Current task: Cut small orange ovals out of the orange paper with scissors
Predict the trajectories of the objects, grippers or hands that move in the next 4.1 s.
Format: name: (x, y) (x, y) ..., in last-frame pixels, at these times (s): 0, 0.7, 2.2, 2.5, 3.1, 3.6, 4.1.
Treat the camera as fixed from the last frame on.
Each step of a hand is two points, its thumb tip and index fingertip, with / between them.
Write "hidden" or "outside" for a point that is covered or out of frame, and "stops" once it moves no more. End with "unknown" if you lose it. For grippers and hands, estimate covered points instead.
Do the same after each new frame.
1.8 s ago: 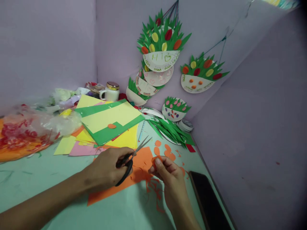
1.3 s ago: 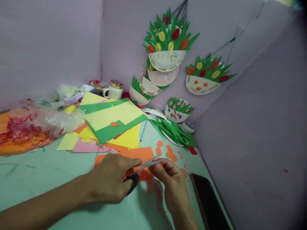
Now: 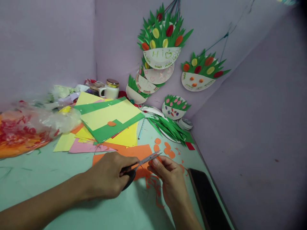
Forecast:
black-handled scissors: (136, 166) (136, 167) (132, 169) (134, 170) (134, 169) (135, 172) (129, 163)
small orange paper oval: (153, 161) (157, 160) (164, 163) (165, 163) (164, 161) (164, 161) (162, 160)
left hand: (126, 175)/(133, 178) (125, 175)/(129, 178) (121, 177)/(124, 180) (123, 178)/(130, 182) (124, 177)/(130, 182) (130, 182)/(130, 189) (137, 168)/(140, 164)
right hand: (153, 158)/(151, 160) (155, 158)/(153, 160) (158, 163)/(158, 165) (159, 162)/(159, 164) (158, 160)/(158, 164) (158, 160)/(159, 165) (156, 159)/(156, 163)

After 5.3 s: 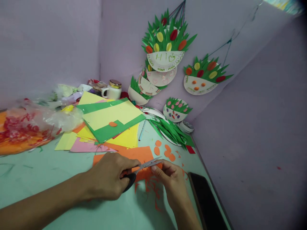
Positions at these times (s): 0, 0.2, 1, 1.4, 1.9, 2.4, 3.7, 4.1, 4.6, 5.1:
black-handled scissors: (138, 171) (137, 171) (138, 166) (139, 169) (139, 168) (137, 168) (139, 168) (135, 161) (139, 167) (137, 166)
left hand: (126, 178)/(133, 181) (125, 177)/(133, 180) (132, 175)/(133, 175) (128, 178)/(131, 178) (128, 177)/(131, 179) (126, 176)/(133, 178) (129, 178)/(131, 180) (134, 170)/(134, 171) (130, 177)/(131, 179) (130, 175)/(132, 177)
right hand: (151, 166)/(149, 167) (150, 165)/(150, 168) (155, 161)/(157, 160) (153, 161)/(154, 161) (152, 161)/(153, 160) (153, 162)/(153, 162) (152, 161)/(154, 160) (156, 158)/(157, 159) stops

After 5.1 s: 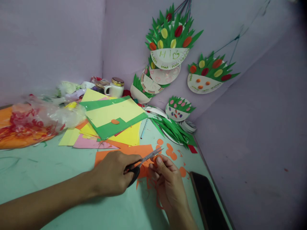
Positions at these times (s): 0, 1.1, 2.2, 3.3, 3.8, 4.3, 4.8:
black-handled scissors: (140, 163) (139, 165) (139, 165) (135, 159) (135, 153) stops
small orange paper oval: (157, 160) (159, 163) (159, 162) (163, 162) (147, 172) (143, 165) (144, 167)
left hand: (132, 172)/(134, 174) (129, 172)/(139, 168) (126, 172)/(139, 172) (130, 167)/(133, 170) (141, 168)/(141, 156) (139, 169)/(140, 155) (142, 170)/(141, 156)
right hand: (157, 157)/(158, 157) (155, 158)/(153, 160) (154, 159)/(152, 164) (157, 159)/(156, 159) (140, 174)/(143, 155) (141, 167)/(144, 161) (143, 163)/(142, 167)

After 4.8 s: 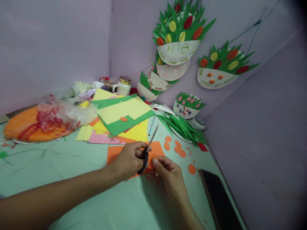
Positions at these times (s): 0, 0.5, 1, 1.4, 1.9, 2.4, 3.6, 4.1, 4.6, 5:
black-handled scissors: (147, 149) (146, 150) (152, 164) (153, 163) (153, 163) (153, 163) stops
small orange paper oval: (153, 162) (166, 154) (172, 154) stops
left hand: (152, 165)/(151, 151) (152, 161)/(149, 154) (147, 172)/(146, 173) (146, 172)/(146, 174) (146, 172)/(147, 174) (146, 172)/(146, 174) (142, 170)/(143, 174) stops
right hand: (152, 158)/(151, 162) (164, 152)/(166, 153) (168, 153)/(173, 151) (167, 154)/(170, 153) (167, 154)/(171, 152) (167, 153)/(170, 153) (171, 152)/(172, 153) stops

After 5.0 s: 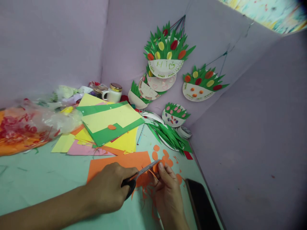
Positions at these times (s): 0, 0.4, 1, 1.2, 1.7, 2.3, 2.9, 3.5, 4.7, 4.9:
black-handled scissors: (137, 176) (134, 166) (138, 174) stops
small orange paper oval: (158, 167) (157, 168) (155, 168) (154, 169) (153, 169) stops
left hand: (128, 185)/(126, 190) (131, 179)/(135, 173) (129, 184)/(129, 185) (129, 184)/(132, 185) (128, 183)/(128, 187) (130, 183)/(131, 184) stops
right hand: (160, 164)/(161, 164) (159, 164)/(160, 167) (153, 166)/(154, 168) (153, 166)/(154, 167) (155, 165)/(154, 164) (153, 165)/(151, 168) (152, 166)/(151, 169) stops

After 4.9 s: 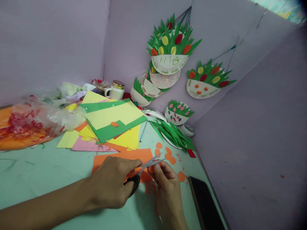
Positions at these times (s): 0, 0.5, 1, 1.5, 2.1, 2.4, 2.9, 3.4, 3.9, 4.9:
black-handled scissors: (141, 170) (141, 170) (140, 169) (139, 169) (139, 170) (140, 170) (139, 170) (137, 169) (136, 170) (134, 153)
small orange paper oval: (155, 167) (155, 167) (155, 167) (158, 167) (159, 166) (160, 166) (161, 165) (162, 165) (162, 166) (168, 162)
left hand: (132, 179)/(135, 180) (131, 179)/(136, 180) (130, 178)/(134, 180) (129, 178)/(133, 181) (130, 178)/(132, 181) (130, 179)/(131, 182) (129, 178)/(133, 181) (127, 177)/(130, 182) (126, 177)/(128, 181) (139, 164)/(138, 159)
right hand: (155, 164)/(153, 166) (155, 163)/(152, 165) (156, 162)/(155, 163) (158, 161)/(157, 163) (160, 160)/(159, 162) (160, 161)/(160, 161) (160, 161)/(159, 162) (160, 162)/(158, 162) (159, 164)/(159, 164) (166, 161)/(167, 158)

